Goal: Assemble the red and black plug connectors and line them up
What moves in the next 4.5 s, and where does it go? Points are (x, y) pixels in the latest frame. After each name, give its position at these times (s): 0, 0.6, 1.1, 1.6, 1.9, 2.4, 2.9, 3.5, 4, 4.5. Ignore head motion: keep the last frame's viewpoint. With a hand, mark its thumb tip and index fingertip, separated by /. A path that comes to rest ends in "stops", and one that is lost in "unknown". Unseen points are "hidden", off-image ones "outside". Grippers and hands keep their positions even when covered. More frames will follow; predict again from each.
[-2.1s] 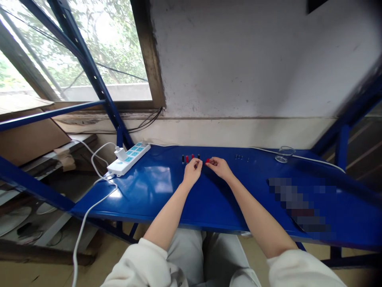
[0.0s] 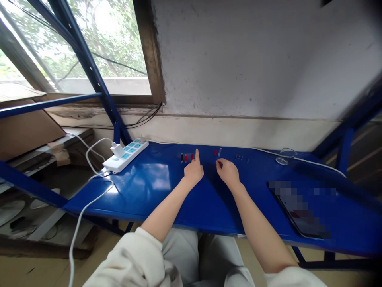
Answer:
black plug connector: (200, 158) (201, 159) (202, 161) (205, 161) (204, 161) (200, 160) (194, 158) (201, 165) (219, 157) (217, 156)
left hand: (202, 166)/(197, 150) (202, 158)/(206, 156) (204, 160)/(204, 158) (202, 160)/(203, 163) (200, 158)/(201, 167) (197, 155)/(198, 165) (192, 154)/(194, 161) (205, 162)/(204, 163) (204, 166)/(206, 166) (204, 167)/(206, 166)
right hand: (218, 163)/(215, 163) (215, 159)/(214, 163) (213, 158)/(213, 166) (212, 159)/(211, 166) (211, 160)/(210, 167) (210, 162)/(209, 159) (211, 161)/(209, 160) (203, 168)/(204, 169) (217, 158)/(218, 159) (216, 157)/(217, 158)

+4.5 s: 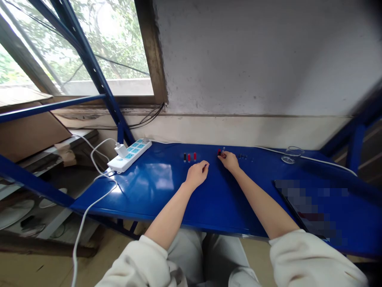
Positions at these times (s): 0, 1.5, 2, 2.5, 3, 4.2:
red plug connector: (195, 156) (195, 156) (195, 156) (201, 158) (208, 160) (203, 162)
left hand: (208, 166)/(210, 166) (207, 166)/(209, 165) (193, 162)/(192, 152) (198, 161)/(195, 151) (206, 159)/(206, 158) (201, 156)/(201, 159)
right hand: (220, 157)/(220, 158) (255, 171)/(261, 179) (211, 162)/(211, 154) (207, 166)/(205, 160) (215, 156)/(212, 164) (226, 166)/(226, 166)

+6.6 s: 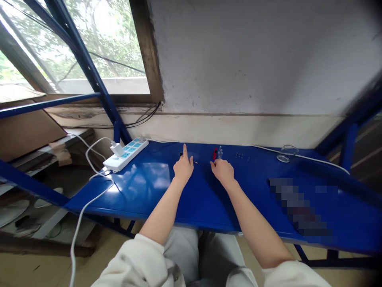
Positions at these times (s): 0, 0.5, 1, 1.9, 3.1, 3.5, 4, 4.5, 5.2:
red plug connector: hidden (200, 158) (203, 157) (196, 155) (214, 158) stops
black plug connector: (181, 156) (181, 156) (181, 156) (181, 156) (181, 156) (181, 156) (189, 156) (196, 157) (200, 159)
clear connector cap: hidden hidden hidden (212, 162) (220, 160) stops
left hand: (192, 158)/(184, 145) (195, 157)/(198, 155) (200, 155)/(201, 156) (200, 155)/(197, 156) (216, 161)/(213, 161) (204, 158)/(203, 150) (182, 156)/(183, 146) (194, 154)/(195, 152) (199, 157)/(199, 155)
right hand: (212, 162)/(215, 167) (210, 157)/(210, 165) (209, 156)/(206, 160) (214, 169)/(215, 169) (220, 163)/(222, 164) (220, 165)/(224, 164) (203, 167)/(210, 173) (208, 157)/(209, 164) (207, 158)/(206, 164)

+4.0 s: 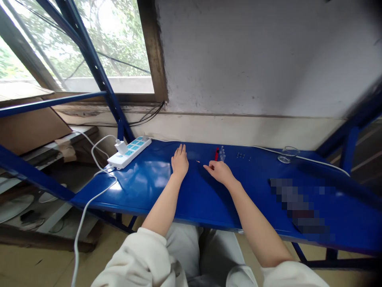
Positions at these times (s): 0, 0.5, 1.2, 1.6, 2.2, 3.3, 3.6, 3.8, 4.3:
black plug connector: (191, 155) (199, 155) (202, 157) (202, 158) (195, 157) (213, 162) (215, 162) (215, 162) hidden
clear connector cap: hidden (205, 155) (206, 158) (205, 158) (203, 158) (223, 163) stops
left hand: (185, 154)/(186, 145) (196, 152)/(197, 151) (201, 156)/(201, 154) (200, 155)/(201, 155) (195, 150)/(194, 161) (217, 164)/(215, 165) (217, 165)/(214, 166) (217, 166)/(212, 164) (213, 168)/(218, 160)
right hand: (205, 166)/(212, 172) (211, 156)/(210, 163) (209, 157)/(208, 163) (208, 158)/(207, 163) (206, 160)/(205, 160) (223, 167)/(225, 168) stops

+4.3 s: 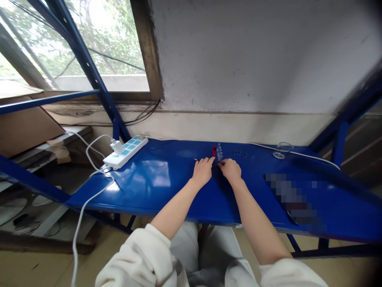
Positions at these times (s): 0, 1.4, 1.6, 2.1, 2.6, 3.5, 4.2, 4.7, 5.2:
black plug connector: hidden (203, 152) (205, 153) (208, 160) (206, 156) (180, 150) (177, 154) stops
clear connector cap: (219, 160) (209, 161) (209, 161) hidden hidden hidden hidden hidden hidden
left hand: (210, 166)/(215, 157) (204, 154)/(204, 150) (205, 154)/(207, 150) (210, 159)/(212, 154) (210, 156)/(210, 153) (185, 151)/(183, 152) (180, 159)/(177, 159) (188, 158)/(185, 159) (212, 160)/(215, 152)
right hand: (219, 164)/(220, 165) (211, 166)/(212, 166) (211, 166)/(212, 166) (212, 164)/(213, 164) (211, 161)/(212, 161) (211, 160)/(210, 159) (218, 162)/(220, 163) (219, 161)/(222, 160) (219, 161)/(220, 160)

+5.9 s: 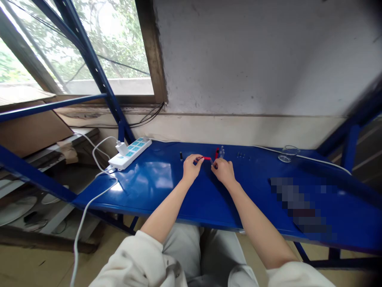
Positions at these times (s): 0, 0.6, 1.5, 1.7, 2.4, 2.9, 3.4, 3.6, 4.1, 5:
red plug connector: (217, 155) (217, 155) (217, 155) (217, 155) (217, 155) (217, 155) (217, 155) (215, 156) (211, 159) (208, 158)
red plug connector: (207, 159) (208, 163) (185, 156) stops
clear connector cap: (222, 155) (222, 155) (222, 155) (222, 155) (222, 155) (222, 155) (222, 155) (223, 157) (223, 159) (214, 160)
left hand: (203, 158)/(204, 157) (207, 164)/(207, 162) (185, 154)/(185, 152) (185, 153)/(185, 152) (185, 153)/(185, 153) (187, 155)/(186, 149) (214, 161)/(216, 149) (215, 161)/(219, 151) (210, 159)/(211, 158) (205, 158)/(204, 158)
right hand: (215, 165)/(215, 167) (213, 165)/(213, 167) (207, 165)/(205, 166) (208, 165)/(206, 166) (212, 164)/(211, 166) (225, 163)/(225, 166) (224, 160)/(226, 161) (223, 160)/(224, 160) (223, 160)/(224, 159) (216, 162)/(216, 163)

